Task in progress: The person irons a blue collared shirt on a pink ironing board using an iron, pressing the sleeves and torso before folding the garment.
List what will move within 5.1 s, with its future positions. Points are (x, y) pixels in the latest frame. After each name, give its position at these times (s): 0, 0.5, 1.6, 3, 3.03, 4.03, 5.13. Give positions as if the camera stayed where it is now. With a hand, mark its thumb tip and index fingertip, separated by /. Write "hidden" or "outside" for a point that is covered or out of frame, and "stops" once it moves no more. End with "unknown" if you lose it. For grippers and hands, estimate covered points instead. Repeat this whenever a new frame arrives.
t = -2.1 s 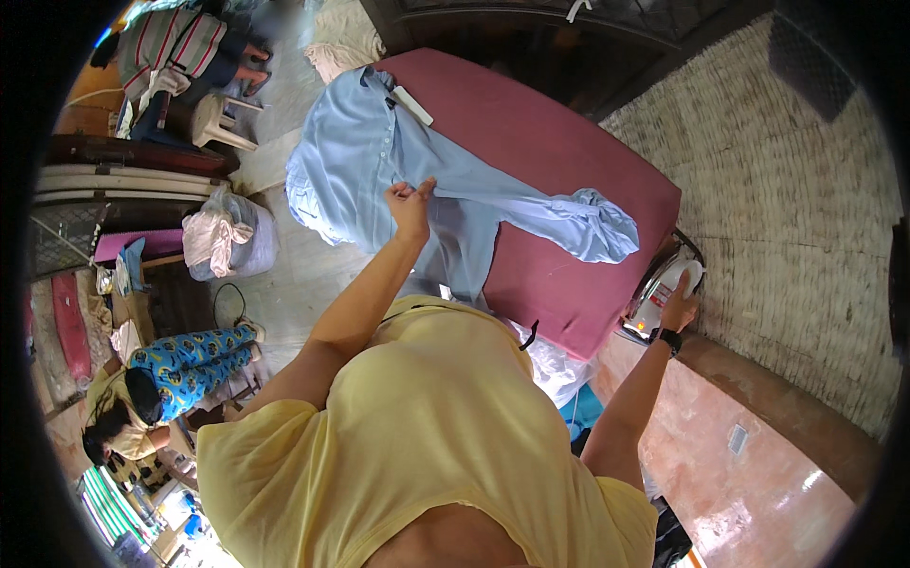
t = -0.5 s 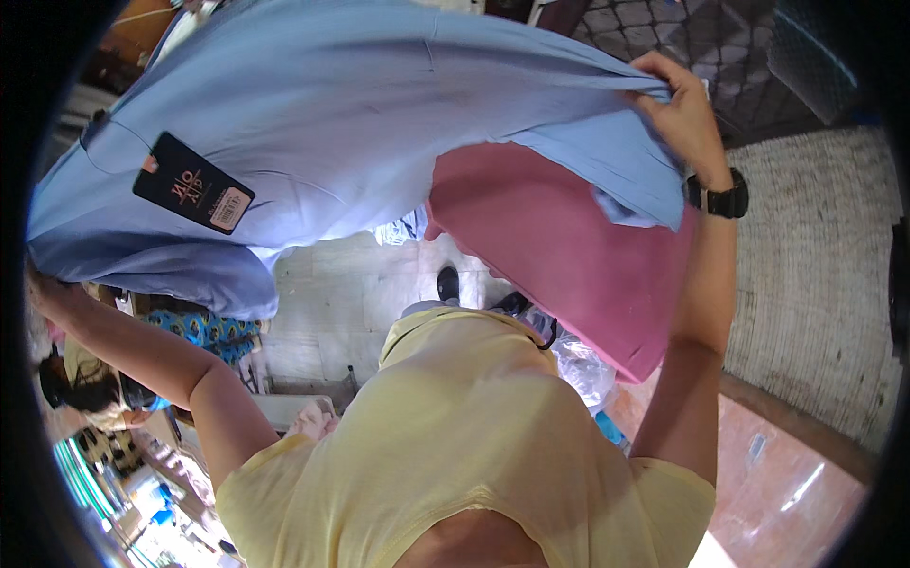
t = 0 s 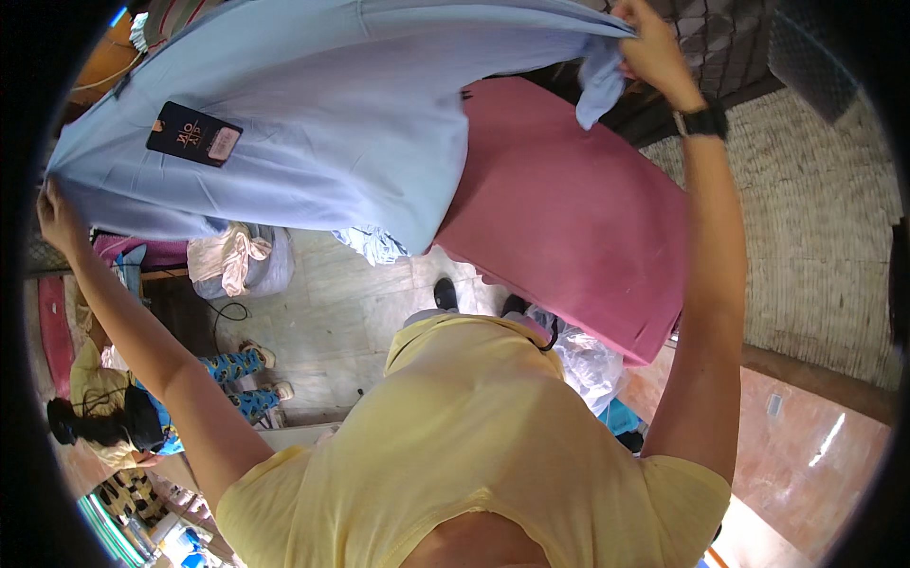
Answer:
light blue buttoned garment: (327, 128) (168, 161) (515, 191) (535, 200) (535, 200) (540, 201) (526, 176)
right hand: (633, 19)/(623, 5) (654, 2)/outside (638, 177)/(646, 173) (629, 208)/(639, 210) (627, 207)/(639, 209) (601, 188)/(613, 170) (622, 206)/(630, 212)

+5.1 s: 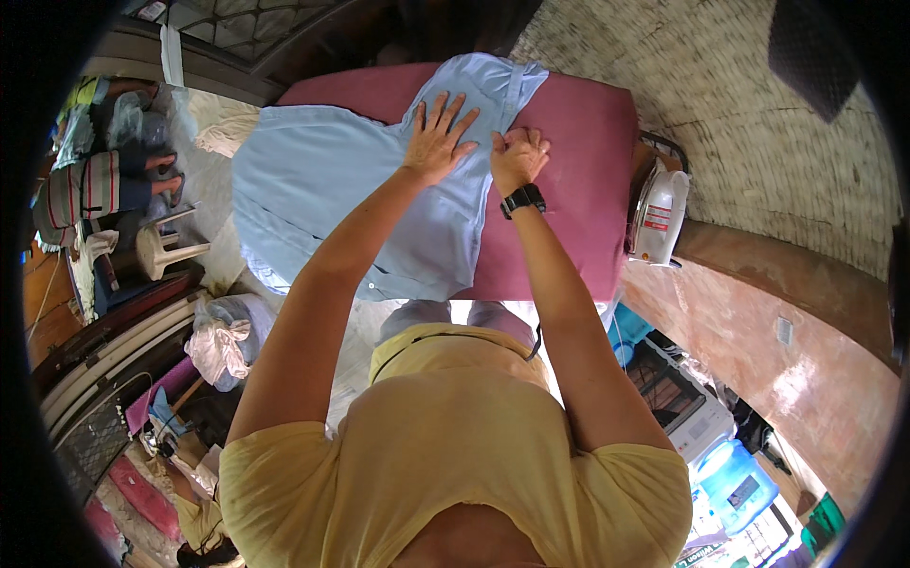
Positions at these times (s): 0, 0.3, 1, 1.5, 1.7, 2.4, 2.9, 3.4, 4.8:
light blue buttoned garment: (363, 177) (362, 176) (366, 176) (368, 178) (367, 179) (372, 178) (410, 210) (389, 206) (383, 201)
white clothes iron: (658, 214) (658, 214) (658, 214) (658, 214) (658, 214) (661, 208) (660, 223) (457, 159) (449, 152)
left hand: (476, 145)/(479, 110) (478, 143)/(480, 110) (495, 145)/(500, 113) (496, 154)/(498, 111) (496, 155)/(496, 111) (502, 169)/(514, 145) (517, 124)/(514, 127) (518, 74)/(513, 100) (404, 127)/(395, 119)
right hand: (497, 135)/(511, 136) (500, 138)/(510, 136) (506, 145)/(520, 131) (494, 173)/(504, 163) (496, 181)/(503, 154) (669, 200)/(689, 217) (659, 190)/(667, 195) (433, 144)/(462, 150) (435, 135)/(461, 132)

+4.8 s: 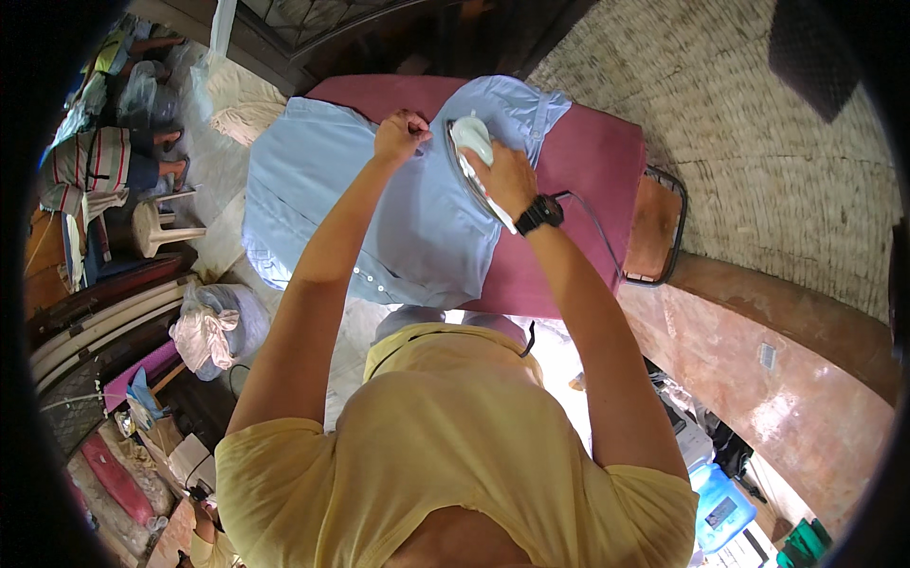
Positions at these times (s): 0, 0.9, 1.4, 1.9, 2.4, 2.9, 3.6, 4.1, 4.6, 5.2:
light blue buttoned garment: (398, 206) (394, 209) (374, 208) (383, 212) (381, 203) (374, 202) (377, 201) (379, 201) (378, 198) (357, 194)
white clothes iron: (481, 168) (472, 182) (438, 153) (481, 215) (481, 213) (456, 170) (487, 154) (506, 206) (474, 118) (461, 168)
left hand: (428, 137)/(420, 128) (405, 141)/(400, 134) (481, 270)/(475, 257) (485, 285)/(480, 262) (483, 288)/(477, 272) (483, 290)/(479, 275) (480, 291)/(480, 275) (481, 293)/(484, 281) (460, 268)/(459, 263) (413, 201)/(412, 190)
right hand: (465, 150)/(488, 150) (459, 176)/(481, 168) (415, 140)/(446, 136) (466, 203)/(487, 195) (465, 197)/(490, 195) (434, 147)/(462, 148) (479, 117)/(495, 125) (493, 188)/(510, 183) (457, 89)/(478, 99) (446, 154)/(470, 155)

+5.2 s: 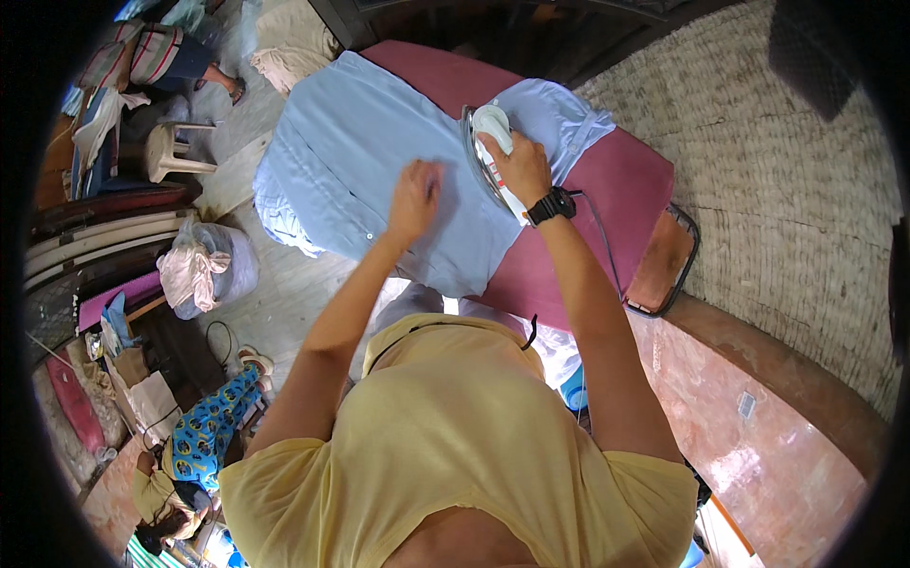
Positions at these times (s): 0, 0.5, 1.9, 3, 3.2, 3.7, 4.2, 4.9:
light blue buttoned garment: (384, 163) (405, 191) (412, 189) (423, 183) (423, 183) (432, 185) (419, 184) (314, 205)
white clothes iron: (495, 159) (483, 156) (524, 121) (527, 217) (606, 277) (668, 266) (665, 274) (661, 288)
left hand: (439, 182)/(440, 170) (424, 117)/(431, 106) (452, 99)/(436, 95) (429, 127)/(425, 106) (420, 129)/(423, 109) (422, 110)/(419, 95) (427, 91)/(423, 84) (234, 114)/(241, 104)
right hand: (484, 142)/(505, 149) (472, 154)/(493, 148) (516, 97)/(535, 112) (513, 221)/(530, 208) (616, 260)/(627, 264) (686, 242)/(683, 262) (682, 257)/(697, 272) (426, 303)/(426, 287)

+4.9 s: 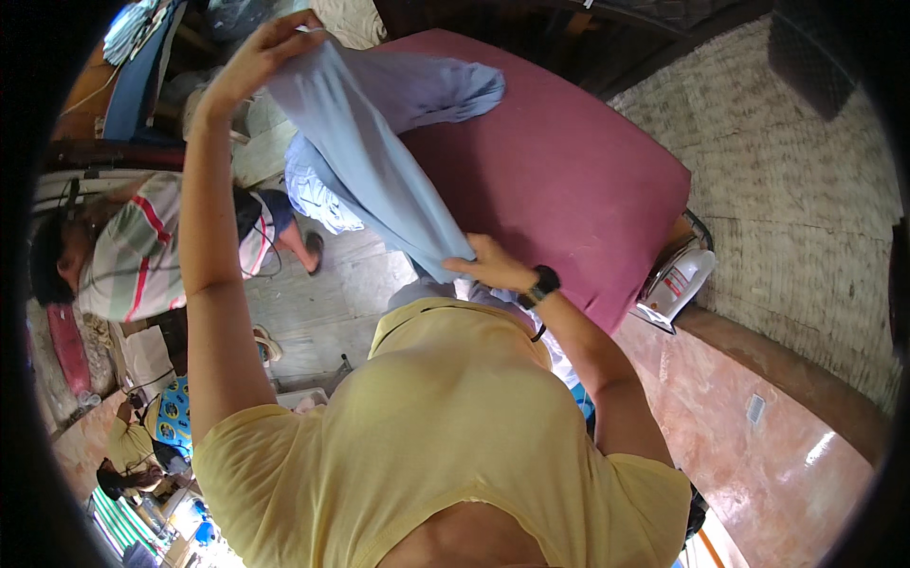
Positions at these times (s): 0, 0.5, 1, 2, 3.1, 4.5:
light blue buttoned garment: (363, 142) (331, 129) (242, 128) (511, 176) (483, 198) (472, 191)
right hand: (448, 262)/(449, 250) (588, 202)/(600, 206) (403, 197)/(392, 189) (724, 284)/(728, 253) (576, 236)/(583, 219) (569, 218)/(572, 201)

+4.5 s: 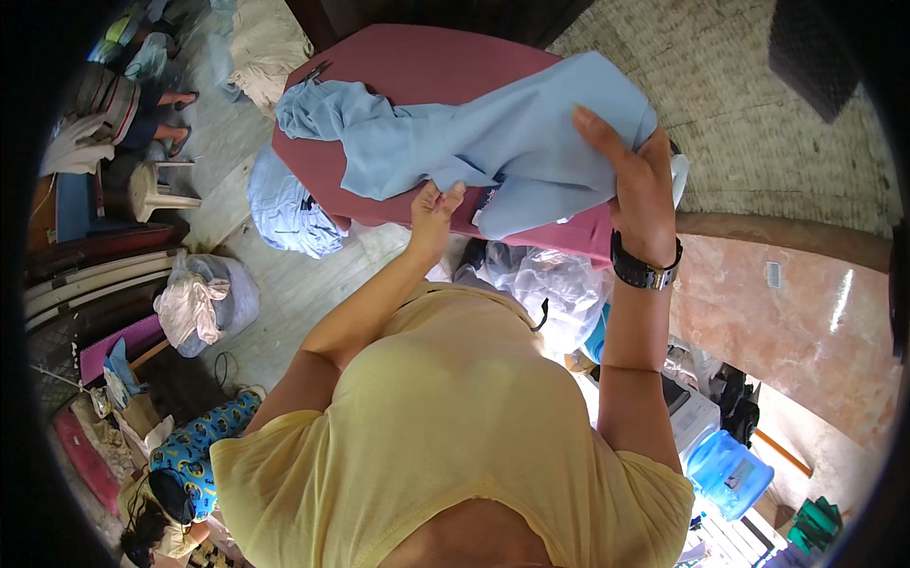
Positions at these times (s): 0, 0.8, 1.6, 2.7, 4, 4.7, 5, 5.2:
light blue buttoned garment: (469, 145) (495, 183) (572, 398) (585, 555) outside outside outside outside
left hand: (460, 191)/(456, 186) (358, 162)/(352, 163) (446, 206)/(436, 201) (658, 520)/(660, 525) outside outside outside outside
right hand: (586, 121)/(579, 112) (651, 241)/(653, 223) (634, 491)/(641, 478) outside outside outside outside outside

